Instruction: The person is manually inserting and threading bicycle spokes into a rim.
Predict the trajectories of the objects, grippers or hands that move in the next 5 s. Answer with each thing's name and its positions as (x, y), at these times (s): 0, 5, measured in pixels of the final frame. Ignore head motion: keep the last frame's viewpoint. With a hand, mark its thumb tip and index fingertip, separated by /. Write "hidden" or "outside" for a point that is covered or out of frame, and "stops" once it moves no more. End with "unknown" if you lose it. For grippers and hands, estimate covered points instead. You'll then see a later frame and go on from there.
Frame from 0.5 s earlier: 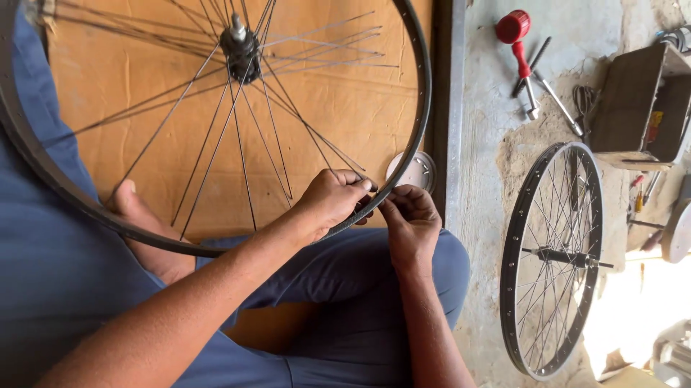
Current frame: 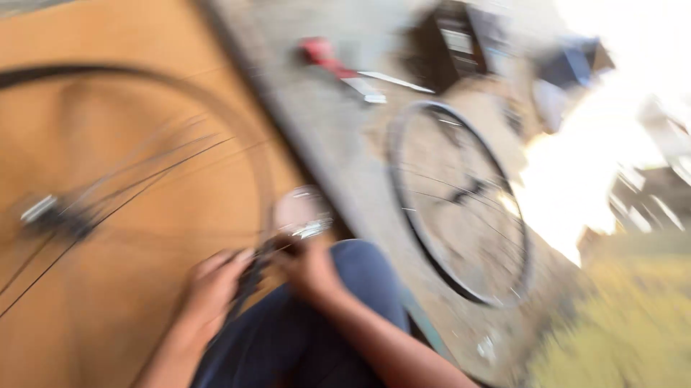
partly laced black bicycle wheel: (67, 219) (103, 194)
left hand: (246, 254)/(258, 257) (217, 261)/(213, 258)
right hand: (272, 255)/(272, 248) (308, 214)/(306, 211)

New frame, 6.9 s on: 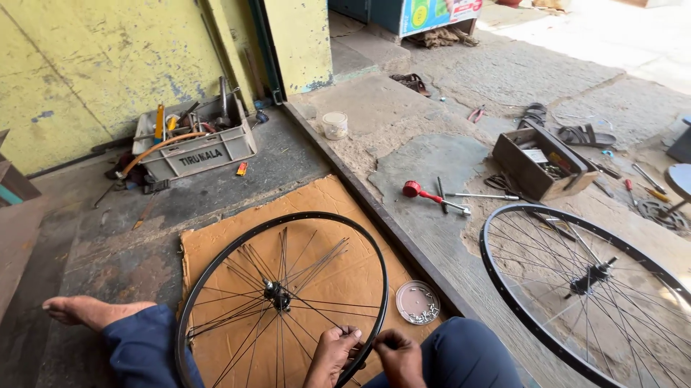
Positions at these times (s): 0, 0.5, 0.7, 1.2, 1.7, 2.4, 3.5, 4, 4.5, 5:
left hand: (359, 331)/(360, 335) (359, 333)/(358, 334) (358, 331)/(358, 334) (359, 332)/(356, 331) (358, 333)/(355, 333) (357, 339)/(344, 346) (357, 337)/(353, 345) stops
right hand: (375, 342)/(376, 342) (375, 346)/(376, 347) (369, 353)/(371, 353) (366, 354)/(370, 353) (364, 353)/(375, 349) (359, 350)/(364, 352) (358, 354)/(362, 352) (360, 357)/(362, 354) stops

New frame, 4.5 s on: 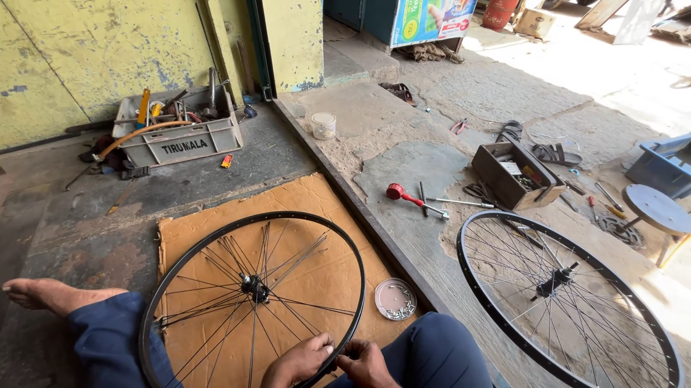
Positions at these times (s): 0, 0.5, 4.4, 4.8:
partly laced black bicycle wheel: (256, 289) (256, 289) hidden (202, 337)

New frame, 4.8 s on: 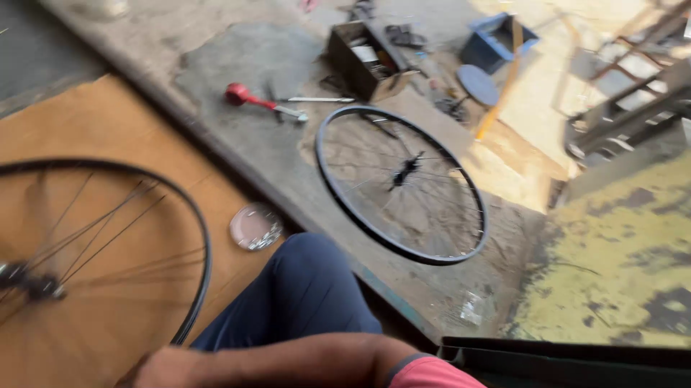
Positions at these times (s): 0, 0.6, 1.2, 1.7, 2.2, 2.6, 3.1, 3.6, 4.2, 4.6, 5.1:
partly laced black bicycle wheel: (38, 286) (51, 244) (62, 247) (77, 227) (64, 234) (74, 239) (92, 254) (100, 256) (107, 253) (92, 250) (97, 251)
left hand: outside outside (129, 295)/(113, 293) (130, 275)/(141, 266) (123, 256)/(145, 253) (145, 250)/(162, 241) (164, 240)/(180, 239) (167, 240)/(183, 240) (210, 238)/(220, 241) (201, 239)/(212, 248) (202, 237)/(210, 253)
right hand: outside (143, 356)/(126, 356) (169, 246)/(170, 231) (139, 241)/(131, 239) (164, 249)/(159, 245) (204, 235)/(198, 239) (263, 202)/(266, 190) (255, 206)/(254, 199) (253, 202)/(252, 197) (258, 200)/(261, 196) (246, 240)/(244, 234)

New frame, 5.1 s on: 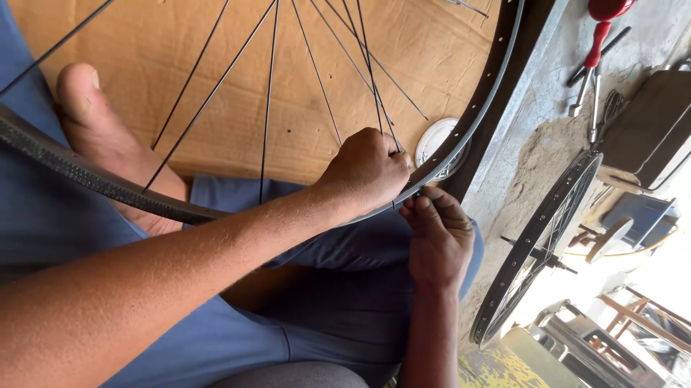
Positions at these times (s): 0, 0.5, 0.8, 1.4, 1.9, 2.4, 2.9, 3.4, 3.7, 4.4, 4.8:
partly laced black bicycle wheel: (270, 43) (269, 48) (268, 46) (270, 43) (291, 33) (322, 23) (290, 7) outside (279, 5) (272, 16) (273, 17)
left hand: (402, 157)/(390, 182) (407, 157)/(392, 178) (404, 157)/(392, 179) (403, 156)/(392, 176) (408, 167)/(388, 182) (399, 164)/(394, 171) (391, 161)/(382, 171) (394, 163)/(384, 173) (361, 161)/(345, 159) (384, 161)/(370, 163) (378, 156)/(368, 155)
right hand: (425, 200)/(425, 191) (417, 191)/(435, 183) (413, 190)/(442, 179) (416, 186)/(428, 177) (416, 181)/(421, 172) (414, 188)/(420, 175) (478, 146)/(476, 141) (447, 136)/(444, 128) (451, 134)/(445, 126) (418, 222)/(407, 218) (379, 211)/(386, 205)

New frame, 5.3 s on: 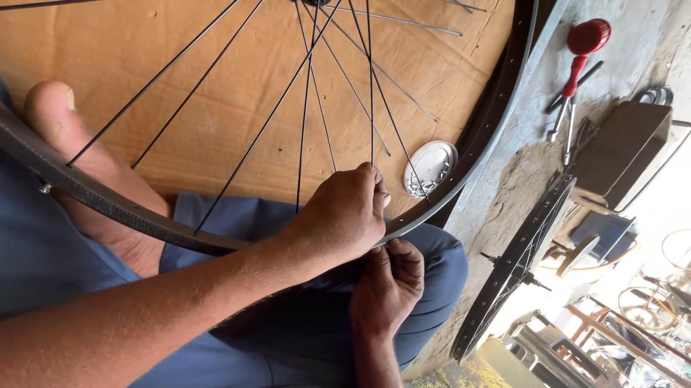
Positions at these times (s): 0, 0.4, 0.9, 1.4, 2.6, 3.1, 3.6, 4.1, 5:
left hand: (383, 196)/(376, 196) (385, 199)/(375, 199) (385, 220)/(377, 202) (380, 234)/(372, 218) (367, 236)/(361, 225) (368, 236)/(359, 229) (370, 232)/(362, 223) (368, 232)/(360, 222) (384, 191)/(378, 182)
right hand: (379, 247)/(389, 242) (378, 249)/(389, 245) (376, 243)/(379, 237) (373, 242)/(376, 234) (370, 242)/(376, 234) (371, 241)/(377, 233) (372, 239)/(375, 231) (374, 236)/(377, 230) (375, 234)/(378, 228)

